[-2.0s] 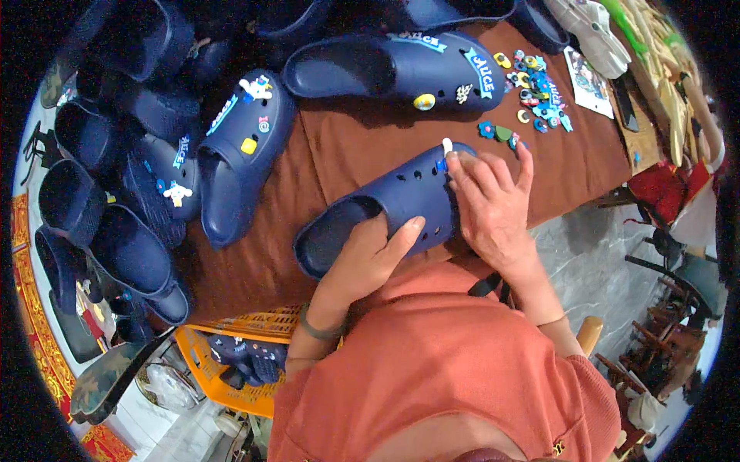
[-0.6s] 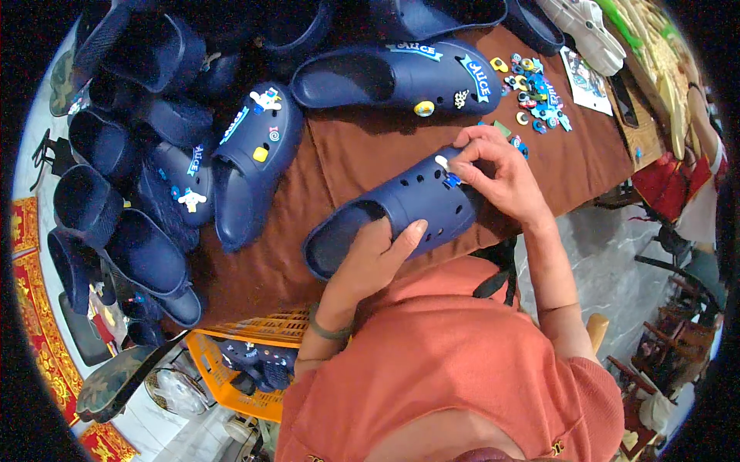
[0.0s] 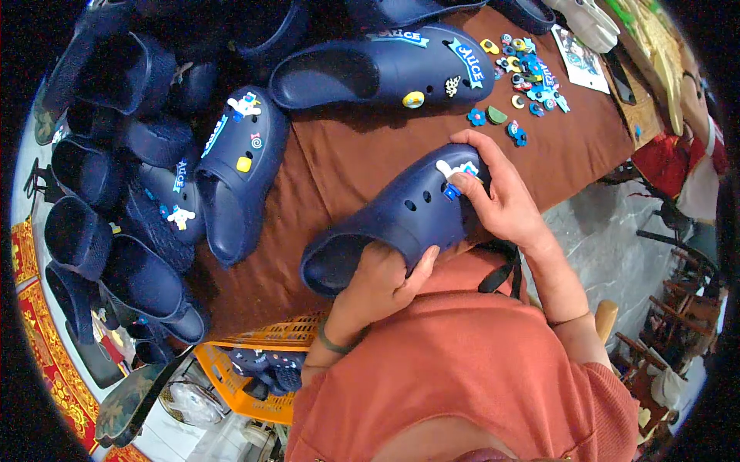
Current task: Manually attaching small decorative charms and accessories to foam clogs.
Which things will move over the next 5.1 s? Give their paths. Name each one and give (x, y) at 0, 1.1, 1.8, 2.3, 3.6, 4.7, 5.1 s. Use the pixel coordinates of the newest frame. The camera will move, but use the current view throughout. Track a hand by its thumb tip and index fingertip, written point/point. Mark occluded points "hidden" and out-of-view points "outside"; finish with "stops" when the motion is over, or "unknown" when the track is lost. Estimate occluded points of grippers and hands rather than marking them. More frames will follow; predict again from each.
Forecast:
white bunny charm: (458, 177) (481, 143) (449, 161) (445, 155) (451, 162) (461, 160) (459, 161)
left hand: (432, 259)/(432, 242) (422, 225)/(425, 215) (423, 224)/(426, 207) (427, 223)/(423, 221) (400, 170)/(434, 168) (418, 206)/(438, 184) (414, 191)/(429, 184)
right hand: (454, 177)/(457, 140) (483, 159)/(474, 140) (480, 170)/(459, 144) (479, 180)/(479, 175) (455, 166)/(449, 135) (499, 177)/(460, 153) (481, 178)/(453, 149)

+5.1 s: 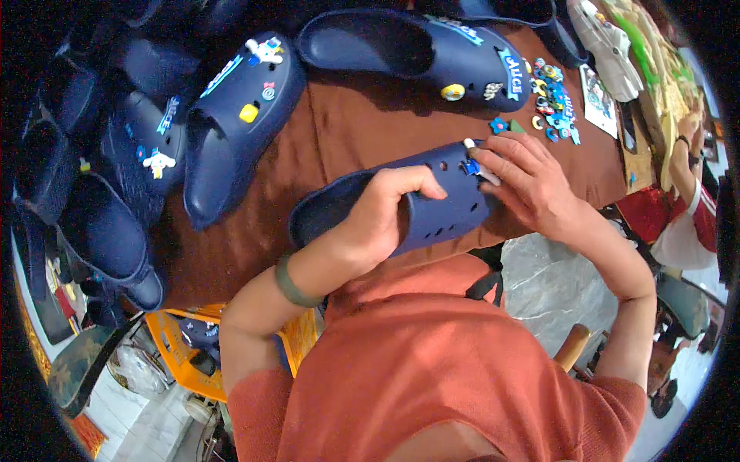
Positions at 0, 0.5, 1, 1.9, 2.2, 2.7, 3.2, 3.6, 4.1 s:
navy foam clog: (399, 201) (413, 194) (416, 193) (410, 196) (406, 196) (402, 195) (405, 199) (401, 200) (412, 196)
white bunny charm: (478, 164) (553, 150) (538, 176) (485, 181) (481, 183) (479, 180) (486, 194) (478, 188) (484, 190)
left hand: (434, 183)/(448, 180) (432, 182)/(460, 181) (424, 164)/(444, 170) (423, 162)/(448, 167) (439, 178)/(456, 175) (447, 191)/(468, 189) (431, 232)/(448, 226) (433, 220)/(453, 220) (427, 194)/(450, 180)
right hand: (493, 186)/(477, 151) (561, 154)/(550, 143) (540, 177)/(528, 171) (495, 200)/(492, 178) (499, 215)/(489, 186) (495, 216)/(479, 187) (486, 205)/(482, 140) (475, 190)/(477, 134) (495, 198)/(484, 158)

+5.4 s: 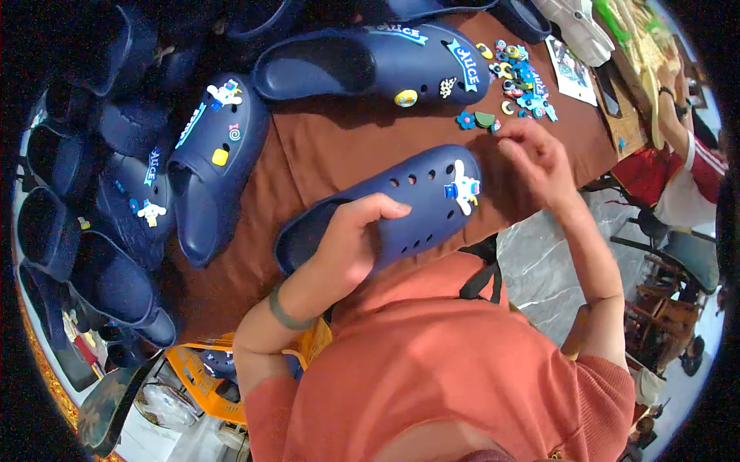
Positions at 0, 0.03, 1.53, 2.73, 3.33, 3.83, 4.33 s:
navy foam clog: (379, 210) (380, 209) (373, 215) (378, 212) (372, 218) stops
round lollipop charm: (496, 127) (496, 130) (434, 173) stops
blue flower charm: (506, 141) (506, 141) (506, 141) hidden (506, 134) (420, 178) (398, 183)
left hand: (405, 211)/(430, 183) (404, 210)/(429, 181) (403, 193)/(429, 180) (401, 186)/(429, 186) (410, 186)/(441, 184) (420, 230)/(440, 190) (424, 233)/(438, 206)
right hand: (497, 152)/(494, 134) (505, 138)/(502, 127) (457, 186)/(446, 169) (487, 160)/(480, 138) (505, 141)/(505, 124) (430, 191)/(420, 169) (427, 193)/(407, 175)

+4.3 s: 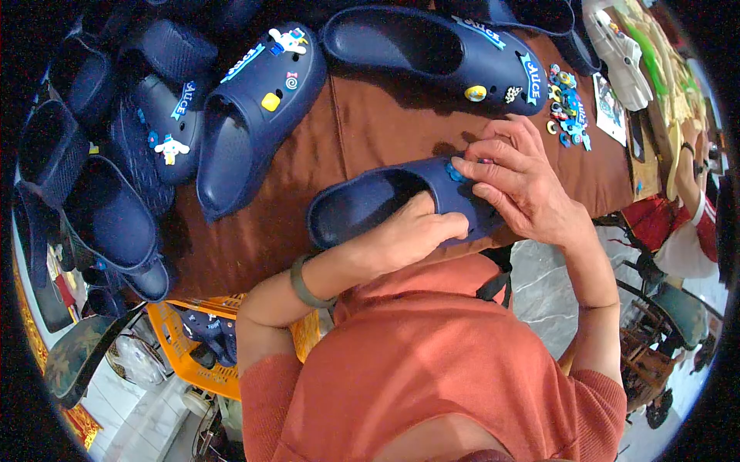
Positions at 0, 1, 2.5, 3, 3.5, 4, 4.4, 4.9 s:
navy foam clog: (410, 204) (415, 205) (427, 193) (421, 171) (422, 173) (421, 172) (418, 168) (414, 171)
blue flower charm: (456, 170) (459, 165) (437, 130) stops
round lollipop charm: hidden hidden (566, 139) (565, 143) (483, 184) (474, 189) (467, 190) (472, 194)
left hand: (465, 225)/(480, 203) (465, 221)/(482, 194) (457, 217)/(459, 190) (443, 189)/(443, 185) (442, 187)/(452, 177) (455, 186)/(444, 192) (440, 191)/(414, 176) (419, 201)/(399, 195)
right hand: (477, 187)/(463, 165) (479, 172)/(460, 158) (568, 137)/(571, 131) (559, 144)/(566, 139) (478, 195)/(487, 185) (489, 220)/(477, 197) (471, 222)/(465, 200) (481, 190)/(489, 184)

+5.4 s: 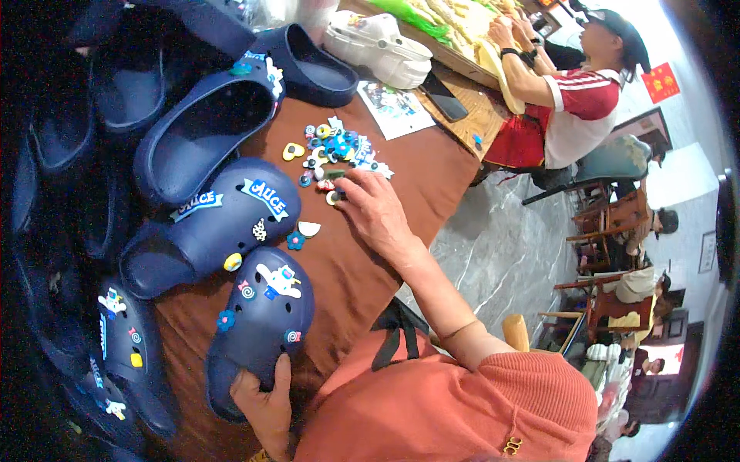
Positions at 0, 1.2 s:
navy foam clog: (260, 329) (248, 344)
Alice banner charm: (365, 151) (371, 206)
left hand: (278, 360)/(270, 361) (243, 358)/(259, 364)
right hand: (341, 206)/(339, 182) (375, 200)/(368, 193)

